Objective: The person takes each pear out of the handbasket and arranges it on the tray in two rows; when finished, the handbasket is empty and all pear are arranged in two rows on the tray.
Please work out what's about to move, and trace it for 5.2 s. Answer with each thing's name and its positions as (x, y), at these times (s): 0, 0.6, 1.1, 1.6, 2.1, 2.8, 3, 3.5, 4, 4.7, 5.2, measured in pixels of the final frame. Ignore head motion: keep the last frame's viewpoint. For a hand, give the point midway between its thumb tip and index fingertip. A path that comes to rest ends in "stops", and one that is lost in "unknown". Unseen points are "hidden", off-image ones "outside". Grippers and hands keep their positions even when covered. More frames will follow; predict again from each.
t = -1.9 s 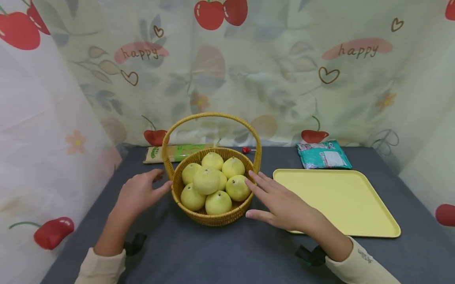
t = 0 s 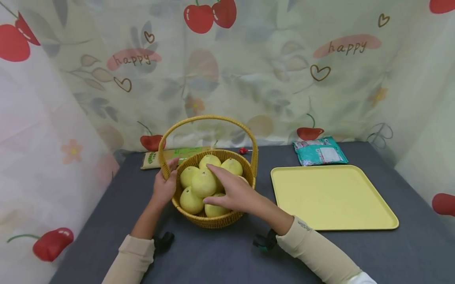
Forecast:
yellow-green pear: (204, 183) (205, 183) (209, 181) (220, 180) (235, 178) (265, 169) (277, 166) (285, 169) (285, 172) stops
right hand: (206, 180) (205, 179) (208, 177) (220, 178) (236, 180) (265, 170) (276, 166) (283, 167) (280, 169) (281, 168) (281, 163)

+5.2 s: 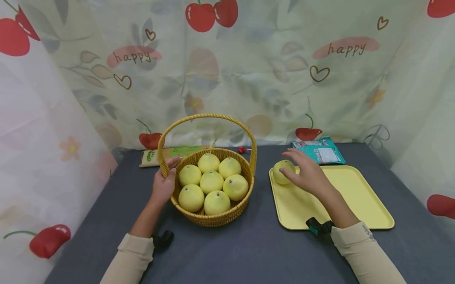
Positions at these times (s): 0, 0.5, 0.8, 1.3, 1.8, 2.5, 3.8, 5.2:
yellow-green pear: (235, 187) (235, 187) (235, 187) (235, 187) (234, 187) (234, 186) (235, 179) (272, 160)
right hand: (280, 163) (260, 174) (245, 181) (232, 185) (229, 186) (227, 182) (229, 170) (270, 152)

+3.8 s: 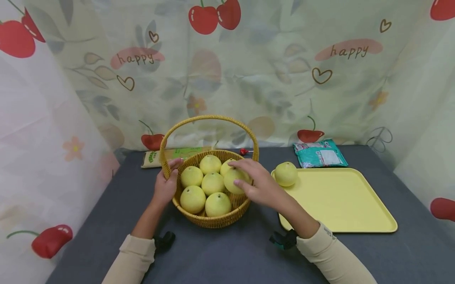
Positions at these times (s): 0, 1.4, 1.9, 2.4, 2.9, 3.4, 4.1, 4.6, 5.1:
yellow-green pear: (237, 181) (274, 162) (299, 154) (311, 159) (309, 171) stops
right hand: (231, 172) (272, 153) (296, 144) (305, 149) (306, 161) (303, 161) (299, 158) (292, 157) (268, 175)

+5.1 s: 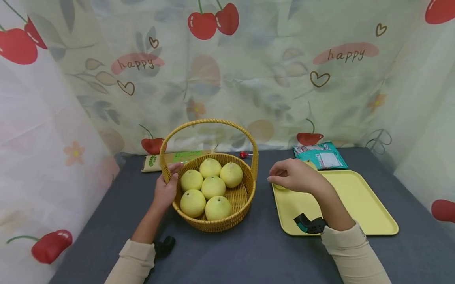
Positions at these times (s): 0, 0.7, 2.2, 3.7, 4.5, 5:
yellow-green pear: (218, 208) (218, 208) (217, 208) (216, 197) (231, 196) (247, 197)
right hand: (267, 178) (228, 193) (216, 204) (216, 190) (231, 187) (248, 190)

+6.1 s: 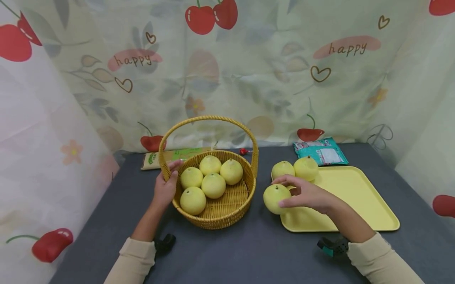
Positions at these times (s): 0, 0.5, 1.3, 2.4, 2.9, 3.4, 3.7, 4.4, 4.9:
yellow-green pear: (277, 199) (289, 202) (317, 196) (332, 172) stops
right hand: (274, 192) (285, 195) (312, 188) (329, 165) (329, 163) (330, 162) (334, 156) (284, 176) (245, 181)

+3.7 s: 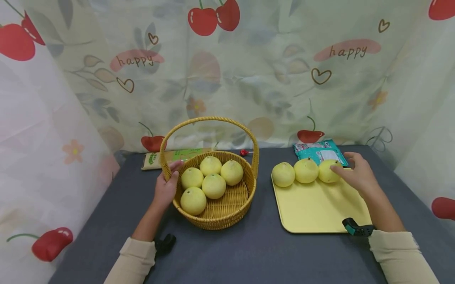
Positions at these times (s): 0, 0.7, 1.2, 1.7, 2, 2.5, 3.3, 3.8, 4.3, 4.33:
yellow-green pear: (232, 172) (232, 172) (232, 172) (232, 172) (231, 172) (230, 170) (228, 166) (225, 162) (222, 163) (221, 163)
right hand: (334, 157) (285, 177) (246, 181) (227, 171) (227, 169) (228, 166) (225, 163) (223, 159) stops

